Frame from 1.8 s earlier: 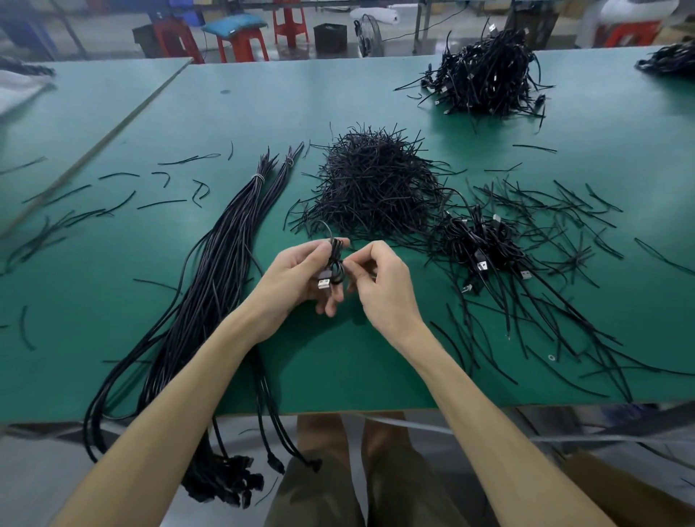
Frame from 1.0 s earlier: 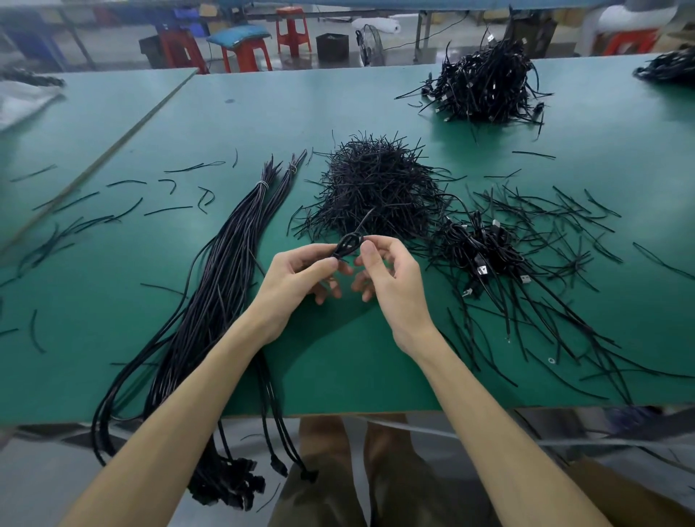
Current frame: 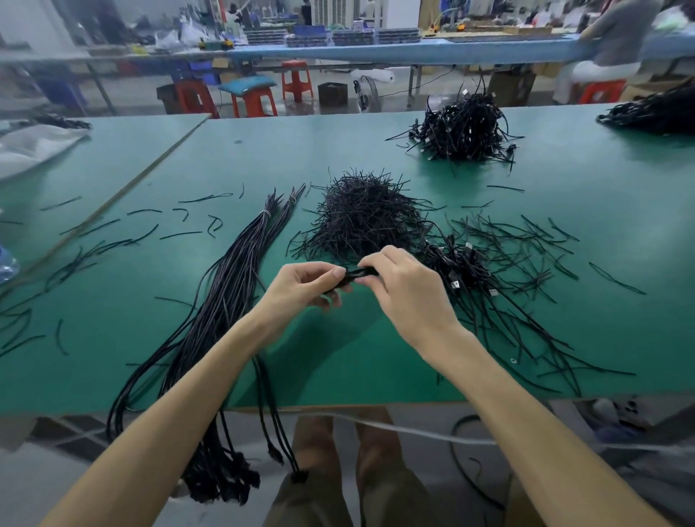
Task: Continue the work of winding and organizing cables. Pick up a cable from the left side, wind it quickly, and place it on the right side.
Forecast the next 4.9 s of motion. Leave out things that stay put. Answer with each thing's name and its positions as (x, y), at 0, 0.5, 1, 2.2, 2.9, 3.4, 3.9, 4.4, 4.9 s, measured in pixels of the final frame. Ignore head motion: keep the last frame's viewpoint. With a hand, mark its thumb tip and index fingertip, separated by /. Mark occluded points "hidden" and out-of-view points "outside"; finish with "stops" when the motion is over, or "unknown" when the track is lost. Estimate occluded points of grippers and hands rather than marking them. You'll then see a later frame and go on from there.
black USB cable: (352, 275) (453, 253) hidden hidden hidden hidden hidden hidden hidden
black USB cable: hidden hidden (265, 310) (317, 296) (322, 280) (309, 328) (302, 318) (318, 272) (296, 295)
left hand: (340, 270)/(349, 280) (256, 277)/(240, 269) (294, 277)/(293, 276) (326, 287)/(323, 309) (294, 308)/(294, 326) (304, 327)/(297, 350) (290, 334)/(285, 358) (286, 279)/(300, 294) (240, 230)/(248, 244)
right hand: (360, 274)/(364, 264) (459, 258)/(465, 245) (390, 273)/(385, 245) (320, 306)/(313, 268) (355, 281)/(357, 286) (330, 326)/(311, 332) (315, 315)/(300, 320) (353, 267)/(339, 289) (326, 314)/(323, 337)

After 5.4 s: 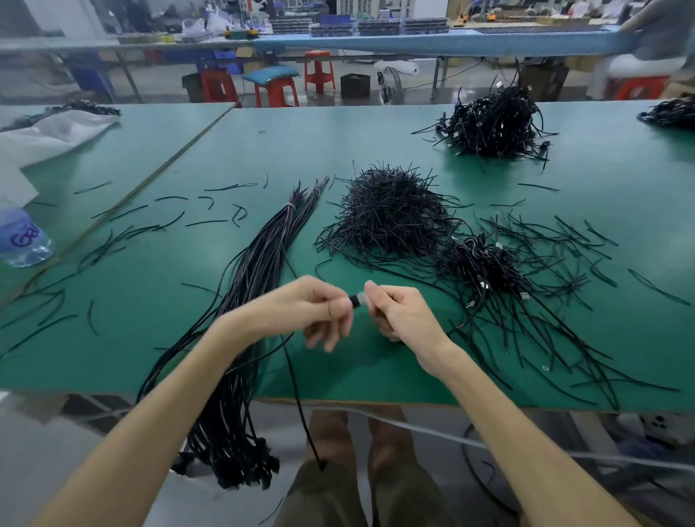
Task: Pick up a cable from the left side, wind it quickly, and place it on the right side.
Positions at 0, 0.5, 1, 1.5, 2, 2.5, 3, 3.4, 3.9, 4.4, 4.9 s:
black USB cable: (354, 301) (369, 294) (369, 285) (338, 297) (368, 304) (354, 285) (342, 286) (373, 304) (362, 294) (363, 280) (366, 272)
left hand: (350, 304)/(341, 331) (376, 305)/(377, 308) (373, 293)/(392, 293) (312, 245)/(318, 258) (358, 305)/(340, 320) (354, 293)/(364, 283) (317, 239)/(328, 258) (366, 307)/(346, 328) (360, 301)/(354, 313) (356, 261)/(387, 266) (348, 239)/(347, 266)
right hand: (366, 282)/(375, 315) (383, 276)/(390, 311) (383, 290)/(384, 313) (344, 306)/(362, 329) (363, 309)/(362, 319) (371, 295)/(359, 286) (348, 304)/(356, 331) (372, 312)/(372, 323) (386, 284)/(377, 309) (377, 288)/(373, 314) (365, 295)/(374, 315)

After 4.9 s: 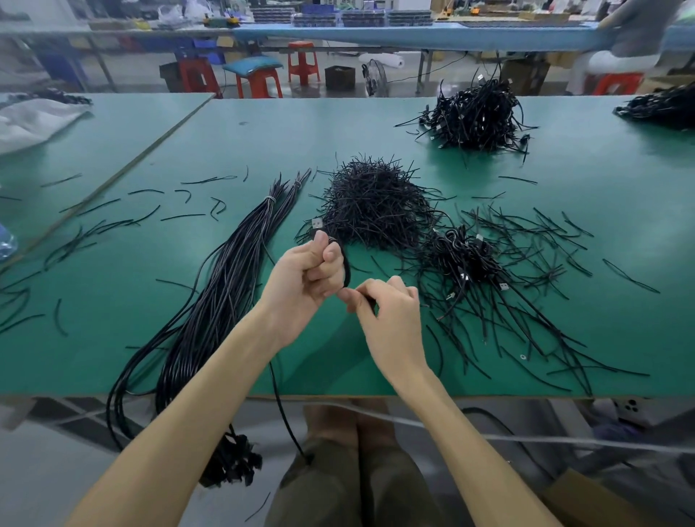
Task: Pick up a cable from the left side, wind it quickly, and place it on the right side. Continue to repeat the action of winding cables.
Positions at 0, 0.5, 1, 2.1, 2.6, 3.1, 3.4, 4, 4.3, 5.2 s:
black USB cable: (344, 266) (334, 265) (334, 269) (332, 278) (337, 281) (338, 286) (339, 285) (333, 289) (327, 298) (306, 240)
left hand: (325, 232)/(325, 260) (308, 234)/(319, 262) (343, 275)/(365, 279) (341, 280)/(357, 282) (345, 285)/(353, 291) (344, 295)/(346, 291) (343, 286)/(341, 282) (326, 266)/(320, 286) (342, 293)/(317, 315) (297, 240)/(303, 267)
right hand: (344, 290)/(354, 310) (324, 301)/(344, 276) (337, 297)/(347, 264) (334, 307)/(337, 276) (339, 304)/(335, 276) (332, 311)/(330, 289) (336, 300)/(330, 289) (346, 299)/(341, 307) (349, 308)/(333, 307) (355, 264)/(364, 265)

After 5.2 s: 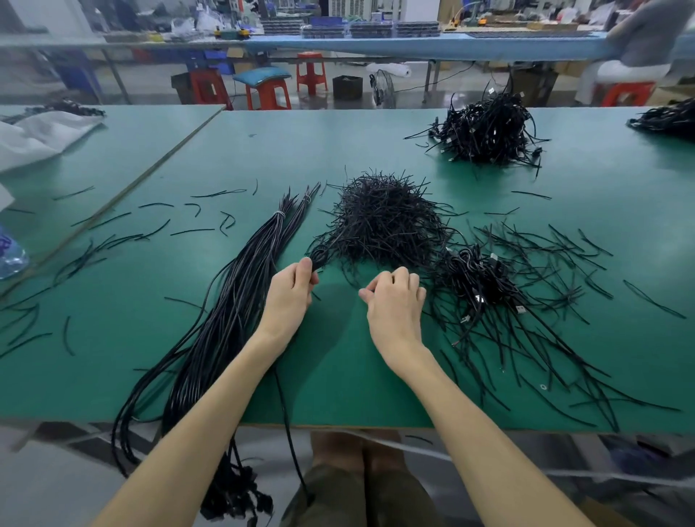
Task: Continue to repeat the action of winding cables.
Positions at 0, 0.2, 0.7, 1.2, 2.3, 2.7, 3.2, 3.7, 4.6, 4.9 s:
black USB cable: (317, 259) (321, 260) (325, 266) (341, 273) (348, 283) (347, 290) stops
black twist tie: hidden hidden (361, 272) (339, 285) hidden hidden (335, 295) (330, 293) (349, 284) (350, 283)
left hand: (307, 258)/(313, 286) (312, 260)/(318, 288) (315, 263)/(325, 286) (329, 266)/(328, 293) (336, 277)/(333, 303) (337, 279)/(350, 304) (332, 274)/(334, 304) (331, 269)/(328, 303) (335, 274)/(347, 290) (335, 277)/(350, 278)
right hand: (366, 283)/(374, 284) (373, 286)/(374, 287) (365, 273)/(368, 271) (343, 283)/(350, 284) (332, 298)/(342, 260) (329, 304)/(335, 283) (337, 299)/(341, 290) (334, 296)/(331, 297) (354, 281)/(362, 295) (358, 281)/(364, 292)

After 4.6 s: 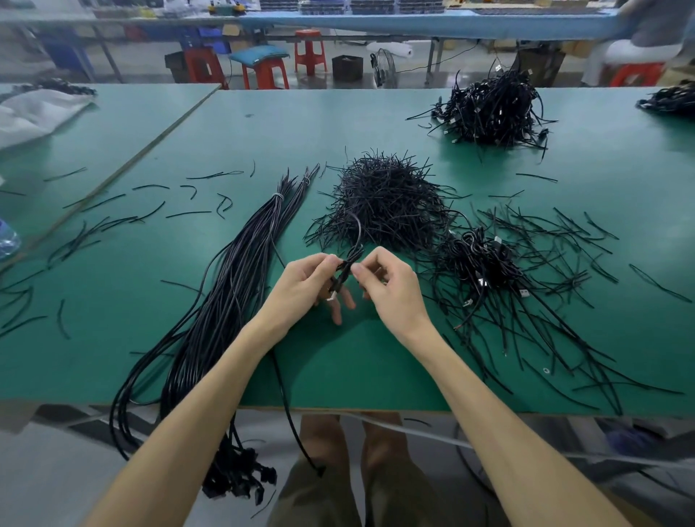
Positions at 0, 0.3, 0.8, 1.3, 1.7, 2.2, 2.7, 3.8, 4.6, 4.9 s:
black USB cable: (344, 272) (344, 271) (347, 269) (349, 271) (351, 272) (362, 269) (371, 250) (372, 257) (348, 276) (355, 269)
left hand: (336, 258)/(348, 274) (336, 260)/(351, 262) (336, 266)/(351, 243) (349, 277)/(347, 236) (348, 278)/(349, 238) (349, 273)/(349, 267) (368, 251)/(360, 234) (369, 260)/(380, 253) (345, 252)/(340, 277) (346, 260)/(357, 263)
right hand: (355, 265)/(363, 279) (359, 265)/(366, 277) (358, 269)/(365, 280) (362, 274)/(365, 282) (363, 275)/(365, 283) (350, 275)/(364, 286) (362, 268)/(363, 275) (372, 266)/(376, 276) (361, 276)/(367, 284) (365, 270)/(372, 281)

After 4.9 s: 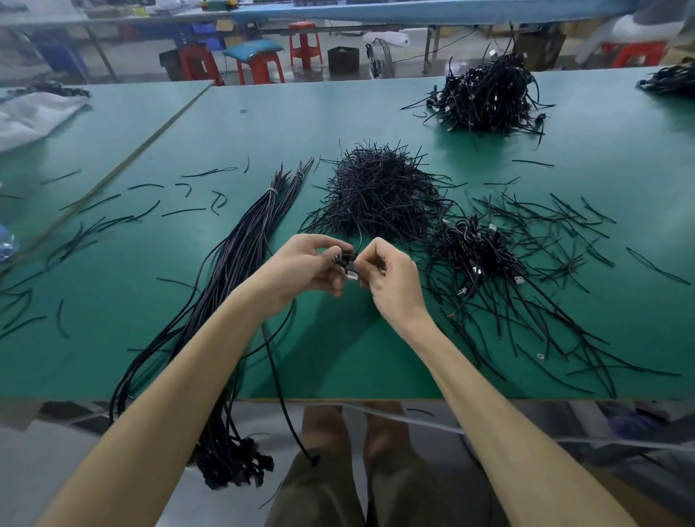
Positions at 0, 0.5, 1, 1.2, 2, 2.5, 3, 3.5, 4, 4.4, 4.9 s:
black USB cable: (346, 262) (342, 268) (366, 251) (362, 247) (359, 257) (355, 263) (346, 272) (334, 262) (337, 270) (331, 267) (460, 238)
left hand: (337, 253)/(348, 255) (337, 277)/(359, 231) (354, 249)/(345, 263) (357, 247)/(351, 263) (358, 261)/(375, 273) (349, 259)/(357, 256) (350, 245)/(343, 267) (336, 246)/(335, 257) (332, 248)/(337, 265) (330, 261)/(331, 265) (243, 272)/(235, 265)
right hand: (357, 262)/(363, 273) (357, 269)/(360, 274) (355, 263)/(353, 270) (358, 262)/(353, 270) (360, 267)/(370, 272) (359, 268)/(361, 274) (359, 266)/(361, 274) (355, 251)/(354, 262) (338, 259)/(345, 263) (331, 276)/(339, 271) (452, 233)/(467, 229)

